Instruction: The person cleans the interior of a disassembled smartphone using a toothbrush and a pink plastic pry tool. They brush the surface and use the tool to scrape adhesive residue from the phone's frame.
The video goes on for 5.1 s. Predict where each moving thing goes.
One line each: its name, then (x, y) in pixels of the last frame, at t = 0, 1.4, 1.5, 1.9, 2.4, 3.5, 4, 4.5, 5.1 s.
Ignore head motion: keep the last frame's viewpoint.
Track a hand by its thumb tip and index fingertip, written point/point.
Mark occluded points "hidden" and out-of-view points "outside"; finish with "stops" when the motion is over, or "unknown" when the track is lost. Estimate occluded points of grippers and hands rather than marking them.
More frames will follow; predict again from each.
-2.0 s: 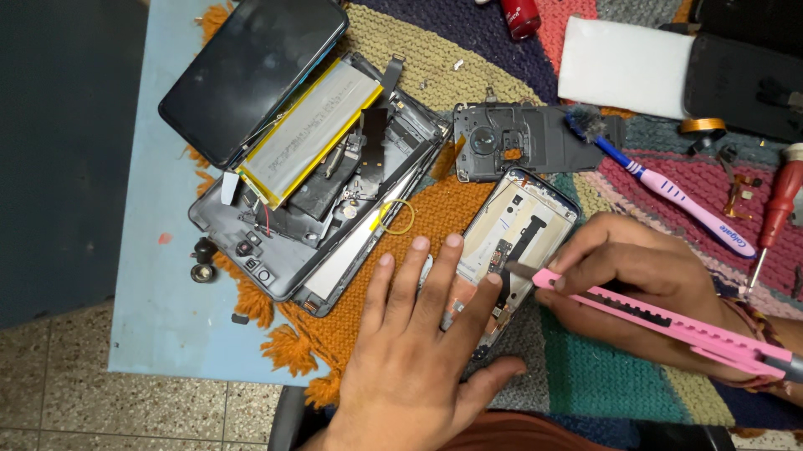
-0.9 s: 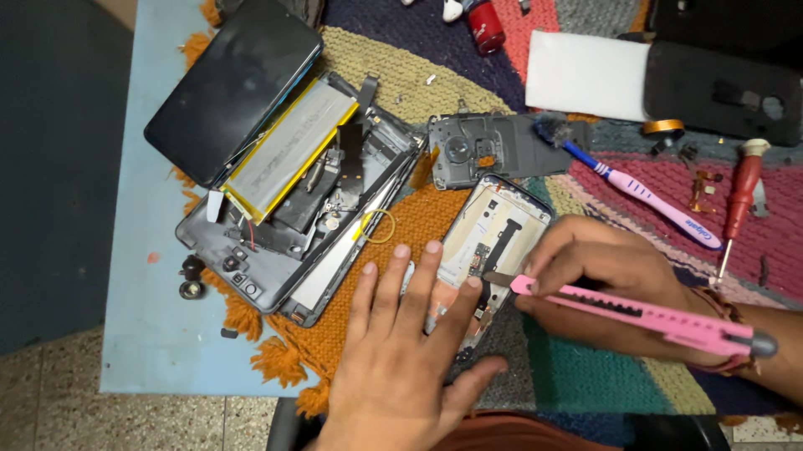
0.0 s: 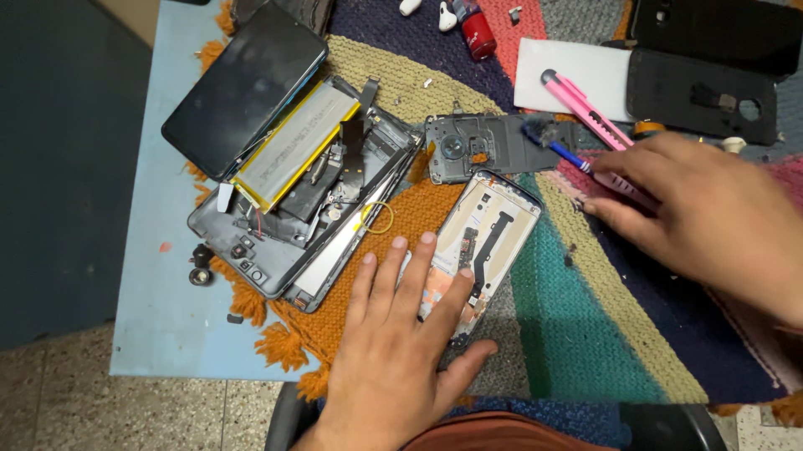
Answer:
blue and pink toothbrush: (614, 182) (551, 260) (557, 232) (573, 228) (585, 241) (585, 241) (585, 241) (585, 254) (568, 250)
right hand: (600, 203)/(612, 162) (569, 282)/(535, 252) (566, 281)/(532, 252) (582, 254)/(562, 222) (741, 10)/outside outside (627, 216)/(619, 173) (612, 269)/(577, 244) (608, 269)/(552, 239)

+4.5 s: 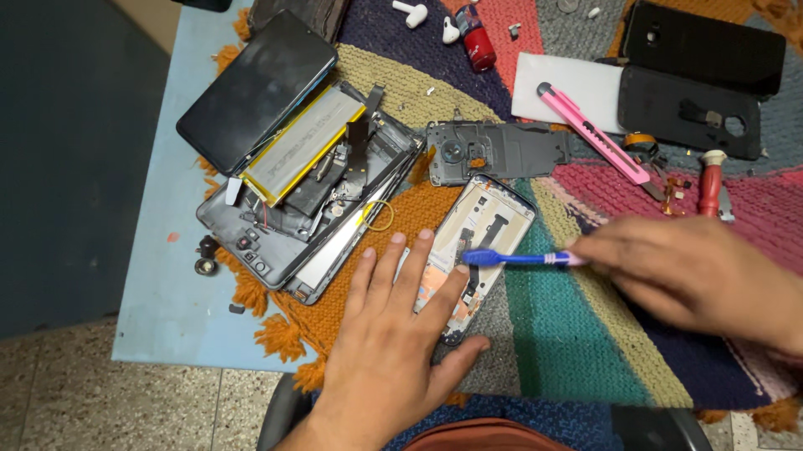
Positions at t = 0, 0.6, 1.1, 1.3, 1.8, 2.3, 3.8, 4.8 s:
blue and pink toothbrush: (580, 259) (564, 257) (569, 253) (564, 264) stops
right hand: (607, 278)/(573, 253) (603, 279)/(549, 248) (608, 276)/(553, 245) (598, 276)/(549, 251) (602, 273)/(548, 252) (597, 277)/(550, 255) (600, 277)/(546, 250) (598, 286)/(542, 254)

